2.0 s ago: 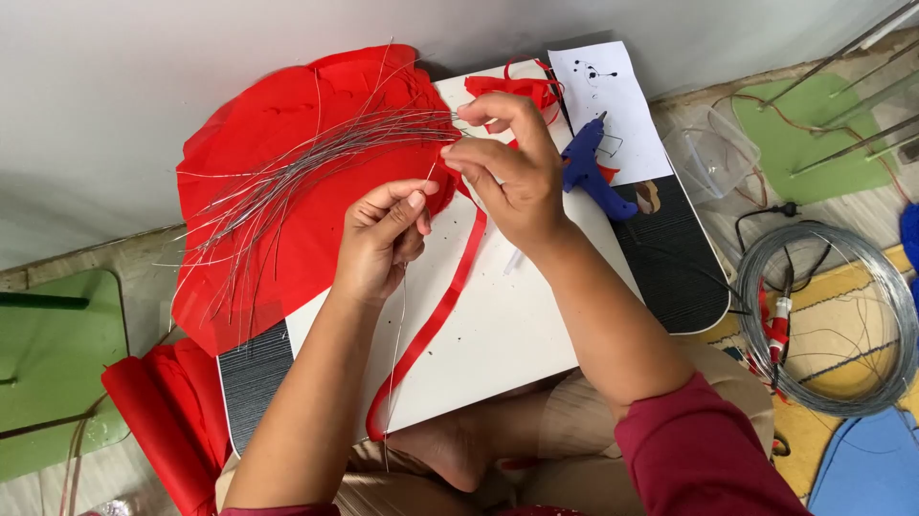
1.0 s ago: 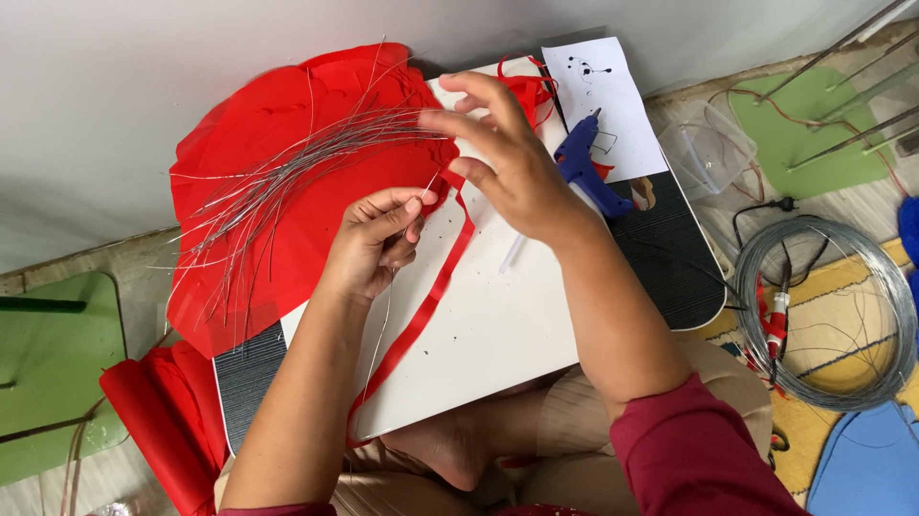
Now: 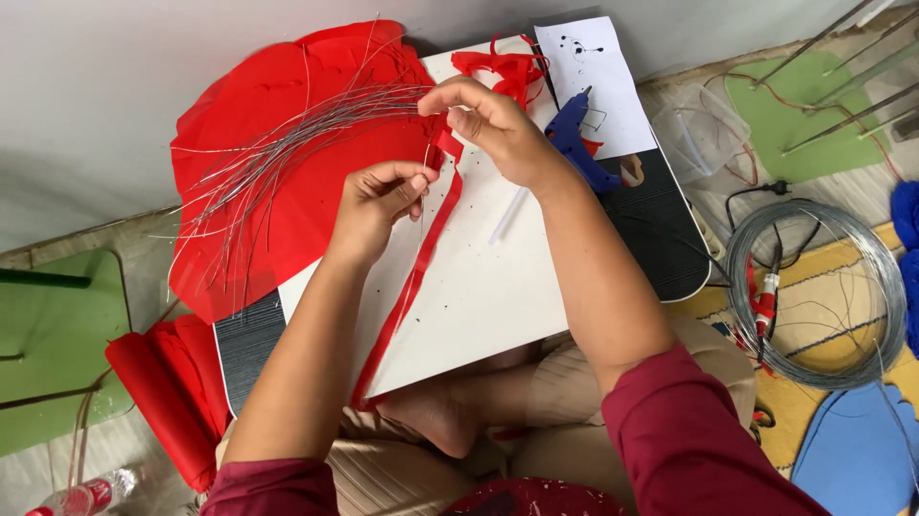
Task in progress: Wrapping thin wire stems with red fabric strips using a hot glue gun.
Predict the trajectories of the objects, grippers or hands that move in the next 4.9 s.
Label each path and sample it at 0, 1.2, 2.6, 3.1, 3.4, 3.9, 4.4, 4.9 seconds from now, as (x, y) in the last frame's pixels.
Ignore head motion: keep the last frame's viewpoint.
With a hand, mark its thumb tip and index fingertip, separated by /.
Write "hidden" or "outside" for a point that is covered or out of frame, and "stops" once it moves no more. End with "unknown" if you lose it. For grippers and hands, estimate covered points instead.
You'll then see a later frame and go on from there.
thin wire stem: (414, 261) (426, 267) (396, 163) (435, 244) (484, 266) (440, 229) (394, 192) (396, 188)
long red fabric strip: (422, 265) (463, 247) (428, 199) (426, 252) (441, 237) (445, 265) (433, 259) (417, 217)
left hand: (424, 180)/(432, 174) (359, 172)/(369, 173) (326, 137)/(326, 128) (343, 167)/(342, 161) (351, 168)/(357, 166) (369, 172)/(369, 172) (301, 153)/(299, 148) (320, 144)/(320, 142)
right hand: (448, 108)/(421, 110) (405, 208)/(413, 212) (415, 169)/(421, 177) (393, 187)/(359, 208) (389, 184)/(387, 211) (395, 187)/(396, 208) (409, 187)/(400, 224) (409, 191)/(404, 207)

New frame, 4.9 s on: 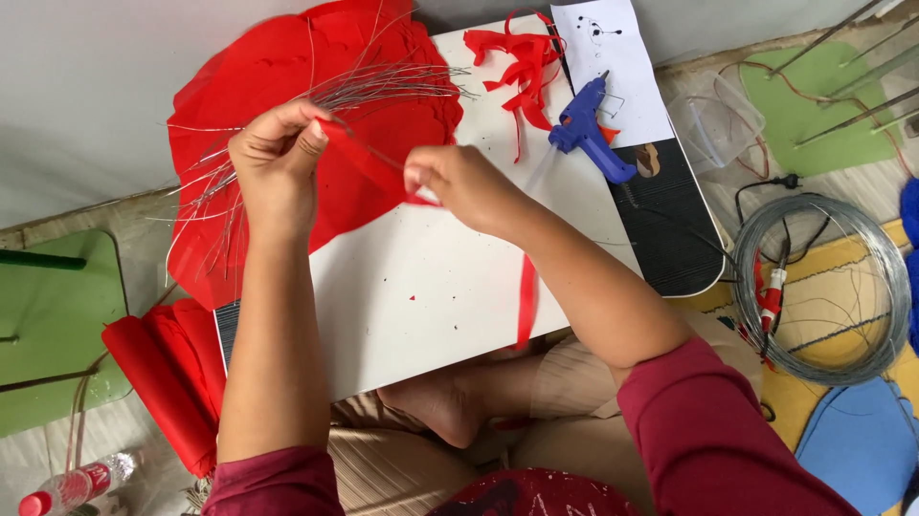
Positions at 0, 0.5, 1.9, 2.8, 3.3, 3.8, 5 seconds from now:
thin wire stem: (402, 169) (402, 137) (473, 252) (491, 225) (526, 169) (563, 222) (467, 252)
long red fabric strip: (424, 201) (442, 178) (512, 244) (474, 220) (497, 267) (474, 252) (428, 247)
left hand: (323, 120)/(323, 118) (358, 127)/(351, 121) (394, 195)/(402, 188) (358, 140)/(357, 141) (368, 144)/(364, 137) (381, 156)/(377, 153) (377, 156)/(373, 142)
right hand: (415, 173)/(410, 190) (420, 132)/(409, 137) (413, 171)/(415, 177) (385, 166)/(389, 163) (408, 143)/(400, 149) (391, 154)/(407, 153) (385, 156)/(385, 163)

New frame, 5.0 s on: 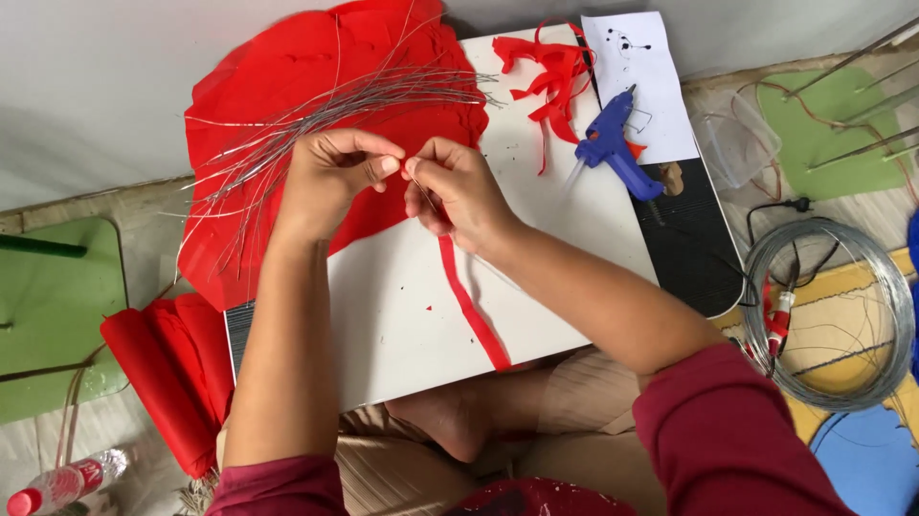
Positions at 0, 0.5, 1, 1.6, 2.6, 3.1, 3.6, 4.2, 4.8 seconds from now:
thin wire stem: (488, 268) (491, 283) (451, 273) (485, 289) (512, 290) (537, 298) (540, 294) (535, 267) (534, 281)
long red fabric strip: (448, 261) (446, 258) (453, 257) (463, 259) (477, 268) (463, 260) (476, 266) (494, 258) (487, 261)
left hand: (402, 165)/(399, 151) (402, 166)/(388, 130) (400, 161)/(386, 102) (385, 152)/(372, 103) (408, 161)/(404, 156) (405, 163)/(405, 156) (407, 169)/(410, 164) (415, 174)/(421, 171) (421, 167)/(417, 171)
right hand: (409, 166)/(409, 173) (411, 170)/(411, 180) (408, 175)/(408, 184) (409, 183)/(410, 185) (417, 167)/(424, 173) (422, 157)/(427, 166) (427, 150)/(439, 161) (426, 166)/(426, 168) (417, 173)/(427, 189)

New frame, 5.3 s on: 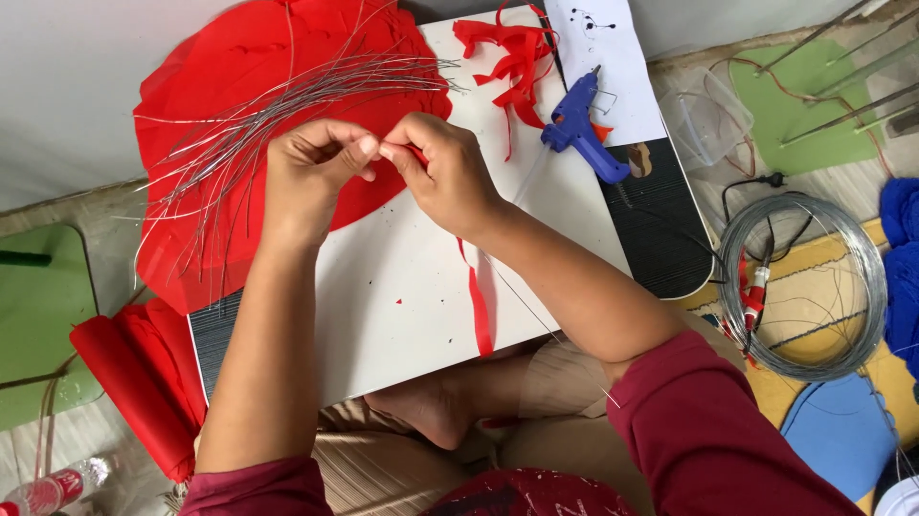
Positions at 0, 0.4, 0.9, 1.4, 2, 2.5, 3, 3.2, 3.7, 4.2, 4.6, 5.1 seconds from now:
thin wire stem: (497, 272) (478, 268) (440, 281) (426, 273) (466, 271) (487, 266) (465, 256) (411, 265) (449, 279) (465, 263) (486, 262) (483, 279)
long red fabric strip: (467, 261) (451, 252) (448, 248) (467, 262) (489, 277) (477, 257) (475, 248) (482, 249) (467, 236) (471, 240) (480, 232) (461, 242)
left hand: (378, 139)/(374, 141) (370, 134)/(368, 142) (377, 145)/(374, 150) (383, 139)/(377, 145) (371, 136)/(365, 144) (368, 140)/(360, 161) (365, 156)/(362, 162) (370, 147)/(375, 146) (377, 141)/(380, 148) (384, 140)/(386, 153) (379, 138)/(381, 148) (363, 159)/(375, 170)
right hand: (386, 141)/(391, 157) (385, 147)/(384, 165) (383, 154)/(376, 173) (381, 157)/(382, 167) (386, 139)/(386, 162) (381, 142)/(387, 161) (376, 156)/(381, 170) (380, 154)/(388, 163) (394, 146)/(393, 156) (390, 158)/(402, 160) (385, 154)/(398, 163) (373, 170)/(382, 194)

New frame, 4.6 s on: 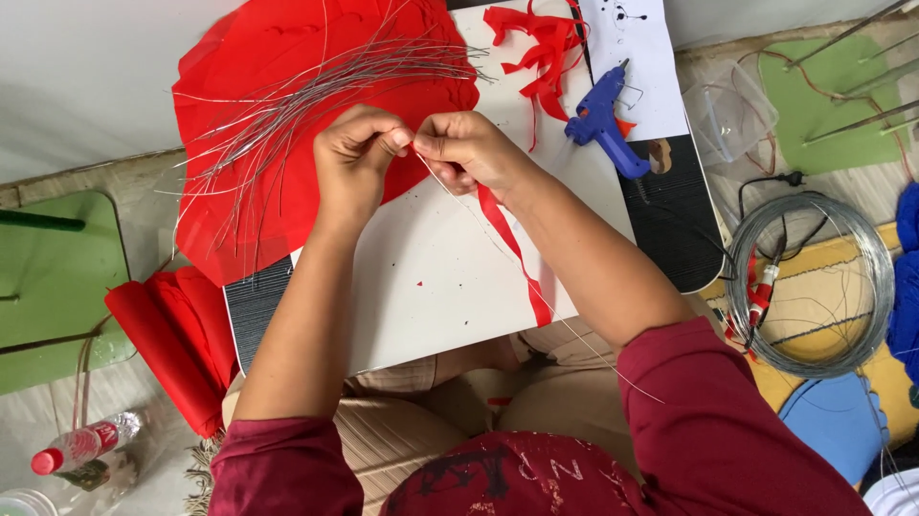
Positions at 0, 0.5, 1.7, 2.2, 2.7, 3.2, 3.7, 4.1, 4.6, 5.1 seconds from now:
thin wire stem: (503, 251) (500, 267) (422, 260) (411, 266) (418, 249) (427, 220) (455, 189) (492, 231) (522, 250) (472, 247)
long red fabric strip: (498, 222) (481, 232) (479, 226) (452, 241) (471, 234) (475, 226) (490, 225) (524, 234) (569, 308) (532, 268)
left hand: (408, 127)/(409, 138) (394, 149)/(404, 159) (397, 126)/(393, 138) (387, 151)/(397, 148) (381, 117)/(397, 119) (400, 125)/(411, 113) (458, 185)/(470, 185) (403, 112)/(400, 105) (416, 113)/(421, 117) (413, 109)/(419, 115)
right hand: (413, 142)/(424, 152) (402, 159)/(409, 181) (408, 143)/(412, 163) (399, 169)/(402, 179) (411, 146)/(426, 156) (426, 117)/(436, 126) (475, 81)/(477, 101) (443, 123)/(450, 133) (434, 121)/(440, 135) (428, 130)/(433, 146)

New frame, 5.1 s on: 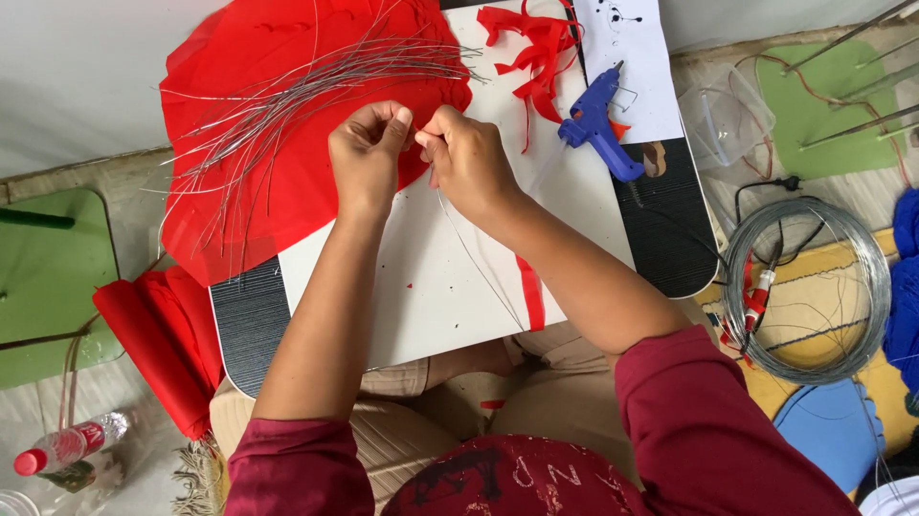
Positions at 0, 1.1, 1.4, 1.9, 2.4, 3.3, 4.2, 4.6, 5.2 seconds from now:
thin wire stem: (467, 251) (471, 245) (463, 245) (439, 259) (474, 250) (474, 250) (459, 244) (477, 233) (457, 244)
long red fabric strip: (527, 272) (492, 233) (492, 240) (455, 240) (515, 274) (514, 272) (494, 249) (489, 236) (485, 247)
left hand: (407, 112)/(414, 118) (382, 99)/(411, 98) (404, 116)/(402, 126) (373, 141)/(385, 148) (410, 113)/(403, 124) (414, 113)/(407, 125) (409, 114)/(402, 118) (397, 116)/(403, 119) (412, 113)/(406, 121)
right hand: (422, 133)/(428, 148) (414, 138)/(423, 150) (412, 138)/(416, 152) (401, 161)/(398, 180) (415, 136)/(427, 149) (418, 134)/(425, 145) (412, 130)/(417, 146) (405, 137)/(401, 145) (410, 130)/(415, 149)

